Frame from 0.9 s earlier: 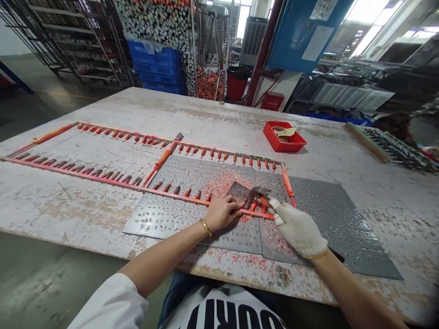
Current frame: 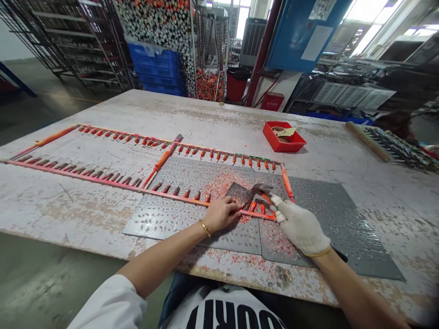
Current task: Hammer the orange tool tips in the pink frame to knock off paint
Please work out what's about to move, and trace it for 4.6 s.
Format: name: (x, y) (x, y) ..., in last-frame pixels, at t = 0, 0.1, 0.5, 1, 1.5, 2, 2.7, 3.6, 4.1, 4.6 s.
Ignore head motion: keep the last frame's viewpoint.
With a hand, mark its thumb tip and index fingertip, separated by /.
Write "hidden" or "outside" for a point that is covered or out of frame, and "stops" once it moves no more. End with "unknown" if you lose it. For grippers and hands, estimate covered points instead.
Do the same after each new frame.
claw hammer with orange and black handle: (268, 198) (276, 193) (267, 199) (274, 194) (275, 191) (270, 196) (263, 203) (264, 204) (265, 204) (267, 203)

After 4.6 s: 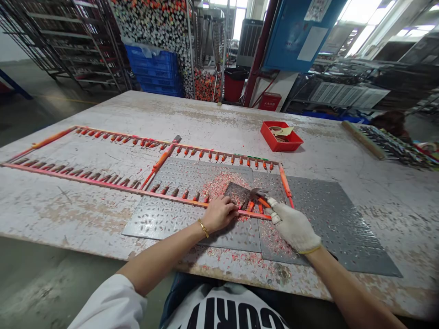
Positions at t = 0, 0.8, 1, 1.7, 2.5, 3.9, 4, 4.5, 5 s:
claw hammer with orange and black handle: (265, 203) (264, 208) (260, 209) (259, 199) (259, 187) (249, 192) (244, 198) stops
long pink frame with orange tips: (161, 161) (152, 157) stops
left hand: (238, 214)/(236, 212) (226, 207)/(223, 204) (228, 200)/(225, 202) (229, 200)/(226, 204) (229, 200)/(226, 204) stops
right hand: (275, 212)/(267, 200) (268, 215)/(264, 205) (263, 216)/(259, 206) unknown

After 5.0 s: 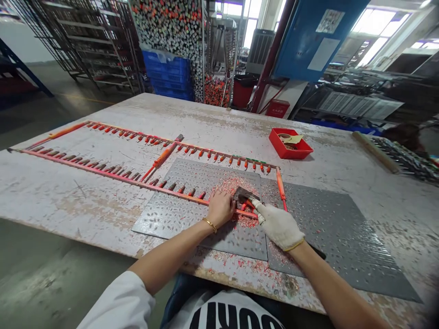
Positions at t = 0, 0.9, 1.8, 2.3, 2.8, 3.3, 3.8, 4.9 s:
claw hammer with orange and black handle: (251, 203) (251, 198) (250, 207) (256, 203) (256, 204) (258, 202) (261, 204) (275, 193)
left hand: (235, 201)/(231, 203) (234, 199)/(230, 203) (233, 199)/(230, 202) (232, 198)/(229, 201) (230, 200)/(231, 201) (240, 208)/(238, 206) (244, 211)/(241, 211) (244, 212)/(241, 211)
right hand: (260, 211)/(252, 199) (258, 205)/(251, 194) (257, 213)/(248, 199) (263, 212)/(255, 200) (262, 213)/(254, 201) (266, 212)/(258, 200) (269, 212)/(262, 199) (281, 209)/(273, 193)

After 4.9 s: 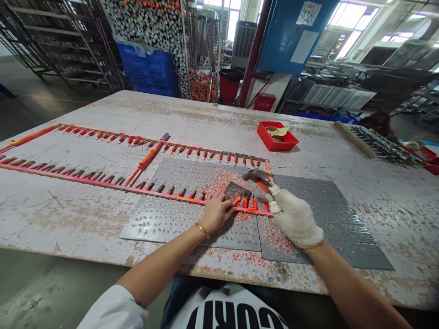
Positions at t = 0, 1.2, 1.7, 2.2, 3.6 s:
claw hammer with orange and black handle: (264, 186) (253, 204) (251, 204) (252, 203) (256, 194)
right hand: (271, 202)/(263, 187) (263, 214)/(253, 202) (262, 213)/(252, 202) (263, 212)/(252, 201) (266, 208)/(257, 195)

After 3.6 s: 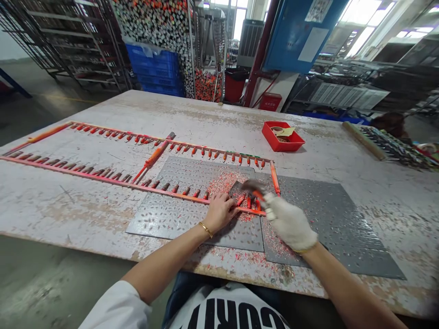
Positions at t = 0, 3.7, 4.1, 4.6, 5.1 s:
claw hammer with orange and black handle: (259, 195) (250, 191) (257, 194) (261, 195) (257, 195)
right hand: (270, 209)/(261, 195) (250, 201)/(253, 192) (256, 202)/(260, 193) stops

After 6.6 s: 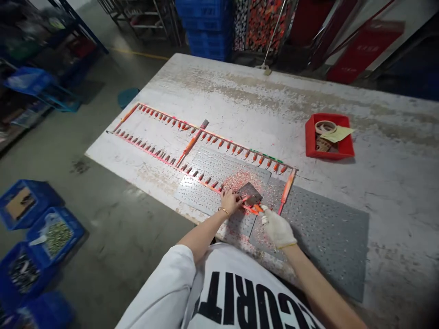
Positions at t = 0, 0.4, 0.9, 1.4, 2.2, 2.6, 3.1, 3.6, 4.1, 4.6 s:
claw hammer with orange and black handle: (260, 209) (257, 209) (255, 208) (257, 201) (256, 206) (254, 208) (255, 207) (257, 201) (259, 200) (260, 196)

